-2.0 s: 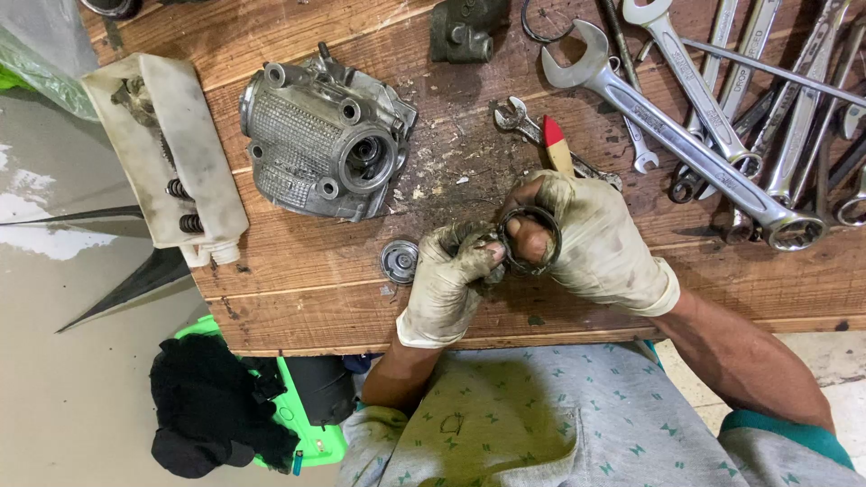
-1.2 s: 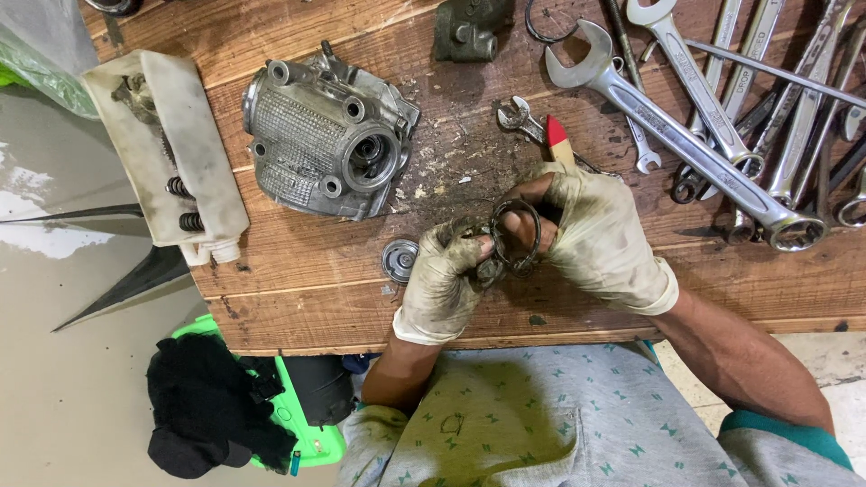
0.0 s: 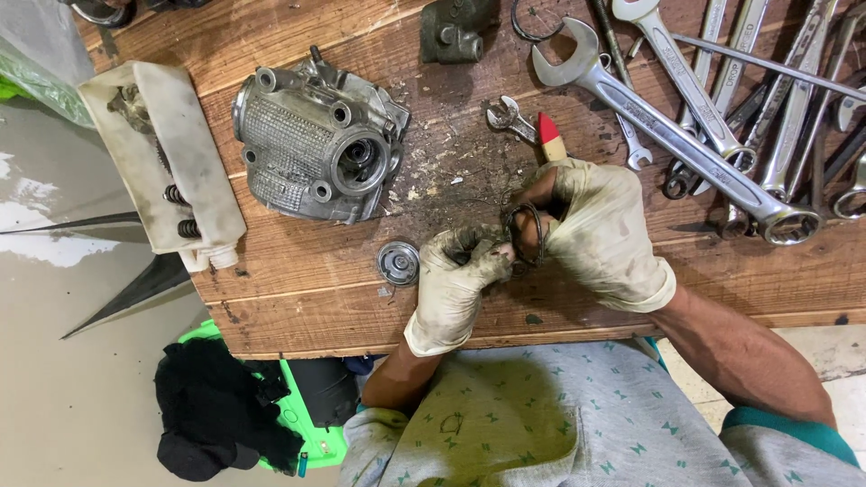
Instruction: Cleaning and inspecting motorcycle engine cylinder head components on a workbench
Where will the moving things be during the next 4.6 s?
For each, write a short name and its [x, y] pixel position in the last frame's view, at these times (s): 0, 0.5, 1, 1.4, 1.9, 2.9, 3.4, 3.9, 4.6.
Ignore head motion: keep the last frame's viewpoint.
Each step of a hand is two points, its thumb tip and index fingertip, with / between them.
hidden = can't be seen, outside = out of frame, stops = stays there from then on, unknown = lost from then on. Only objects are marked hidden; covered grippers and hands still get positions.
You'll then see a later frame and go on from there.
thin dark metal piston ring: [525, 234] [522, 266] [511, 240] [518, 239] [519, 239] [500, 261] [480, 262] [477, 230] [476, 202]
left hand: [525, 242]/[510, 241] [509, 266]/[493, 254] [490, 247]/[478, 247] [501, 247]/[487, 244] [517, 244]/[506, 243] [468, 229]/[475, 230] [441, 249]/[448, 237] [445, 223]/[440, 211] [449, 221]/[417, 199]
right hand: [510, 232]/[525, 203] [529, 222]/[536, 195] [499, 223]/[506, 198] [510, 220]/[520, 199] [514, 237]/[521, 204] [520, 231]/[512, 219] [518, 214]/[501, 191] [503, 287]/[492, 211] [526, 194]/[515, 173]

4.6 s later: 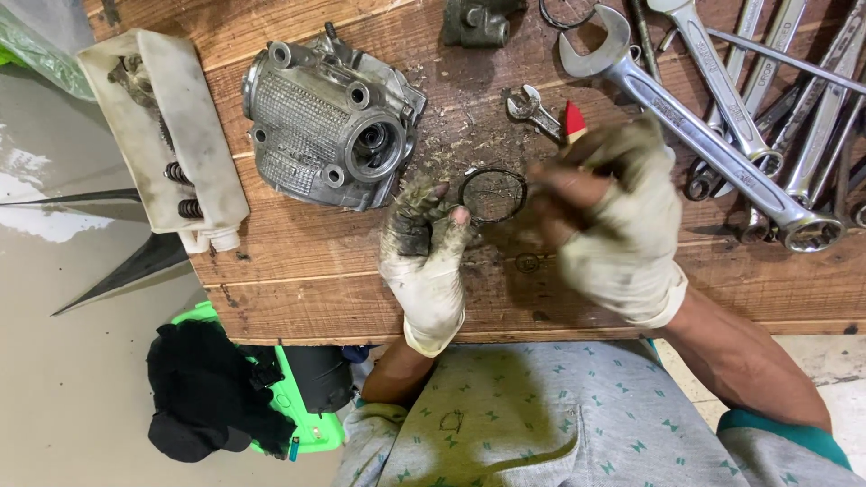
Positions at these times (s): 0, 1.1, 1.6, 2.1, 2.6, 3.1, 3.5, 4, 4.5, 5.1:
thin dark metal piston ring: [491, 195] [498, 204] [490, 243] [488, 238] [491, 224] [497, 224] [498, 224] [495, 226] [495, 228] [496, 233]
left hand: [461, 214]/[430, 189] [479, 226]/[445, 187] [486, 227]/[483, 211] [479, 217]/[470, 204] [480, 220]/[472, 210] [487, 225]/[481, 216] [486, 225]/[479, 215] [483, 225]/[477, 216] [486, 230]/[478, 223] [491, 229]/[480, 222]
right hand: [545, 189]/[538, 167] [535, 192]/[539, 190] [518, 230]/[517, 224] [515, 215]/[521, 205] [505, 206]/[503, 191] [508, 209]/[511, 199] [511, 213]/[509, 200] [509, 214]/[505, 202] [511, 216]/[505, 207] [508, 204]/[507, 202]

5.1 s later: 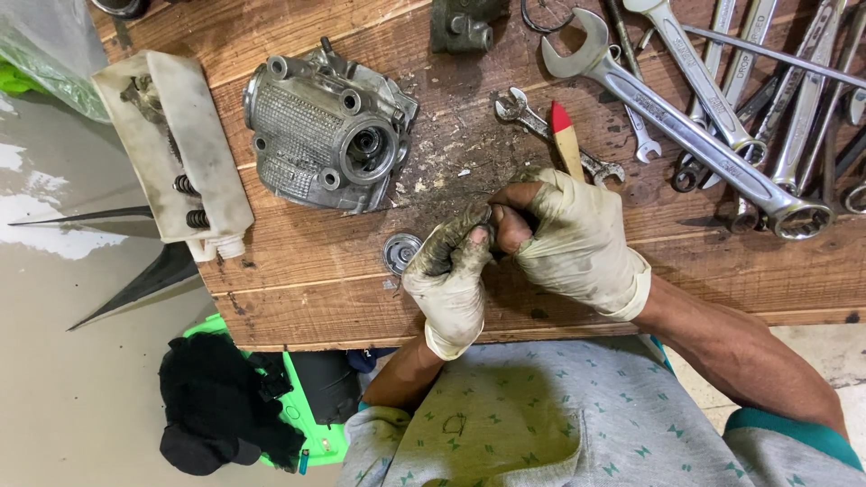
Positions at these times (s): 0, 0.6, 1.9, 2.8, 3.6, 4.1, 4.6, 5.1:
right hand: [499, 201]/[498, 198] [500, 208]/[493, 202] [512, 215]/[508, 207] [504, 221]/[507, 217] [509, 222]/[511, 205] stops

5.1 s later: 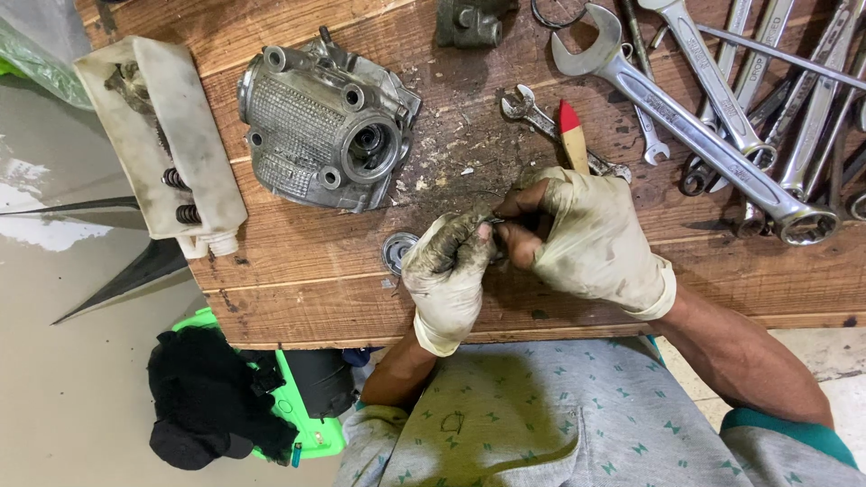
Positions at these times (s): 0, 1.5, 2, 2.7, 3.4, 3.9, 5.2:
right hand: [515, 222]/[511, 205] [497, 217]/[501, 196] [508, 220]/[505, 203] [507, 222]/[506, 211] [508, 224]/[502, 208] [506, 232]/[504, 210] [500, 212]/[500, 202]

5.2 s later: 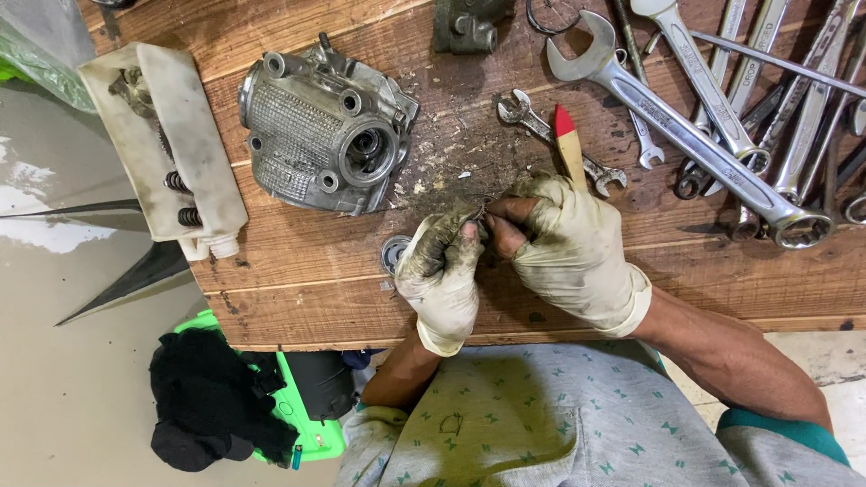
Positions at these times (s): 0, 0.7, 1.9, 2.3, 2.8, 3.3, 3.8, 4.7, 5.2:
left hand: [472, 220]/[468, 215] [486, 227]/[488, 221] [471, 222]/[467, 217] [481, 226]/[472, 220] [484, 226]/[475, 220] [483, 225]/[474, 220] [477, 224]/[468, 217] [466, 213]/[460, 215] [480, 215]/[471, 211]
right hand: [497, 214]/[497, 204] [503, 225]/[513, 218] [499, 218]/[500, 211] [505, 223]/[502, 210] [499, 231]/[494, 207] [509, 229]/[502, 208] [512, 226]/[501, 203] [505, 224]/[512, 214] [493, 215]/[489, 210]

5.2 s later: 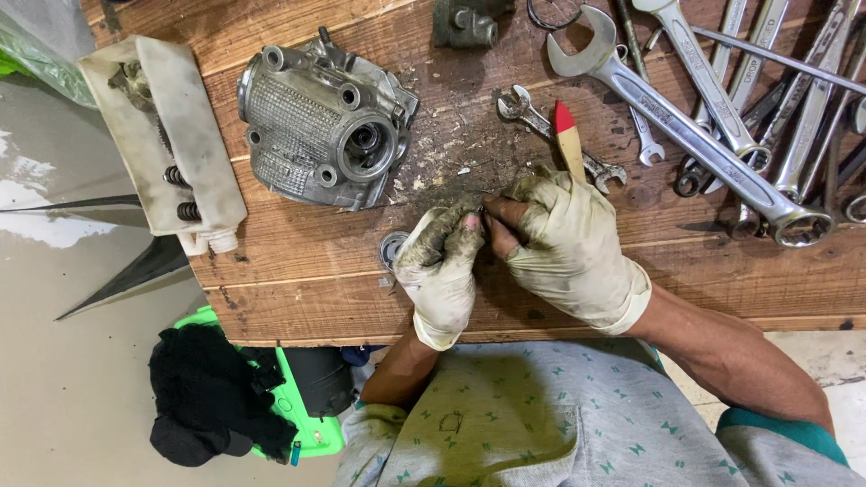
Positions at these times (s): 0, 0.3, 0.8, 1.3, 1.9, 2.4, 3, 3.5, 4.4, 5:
thin dark metal piston ring: [483, 222] [489, 221] [497, 225] [502, 236] [492, 227] [495, 227] [492, 228] [491, 228] [481, 226] [476, 218]
left hand: [479, 211]/[470, 207] [485, 213]/[483, 215] [492, 215]/[492, 214] [479, 225]/[479, 223] [484, 221]/[485, 211] [483, 223]/[487, 217] [480, 224]/[484, 223] [478, 219]/[483, 220] [455, 221]/[451, 209] [466, 221]/[460, 208]
right hand: [492, 211]/[489, 206] [500, 216]/[492, 209] [504, 230]/[509, 215] [529, 215]/[544, 214] [502, 214]/[508, 205] [497, 227]/[507, 205] [498, 230]/[507, 215] [504, 217]/[505, 215] [507, 214]/[499, 205] [500, 212]/[501, 201]

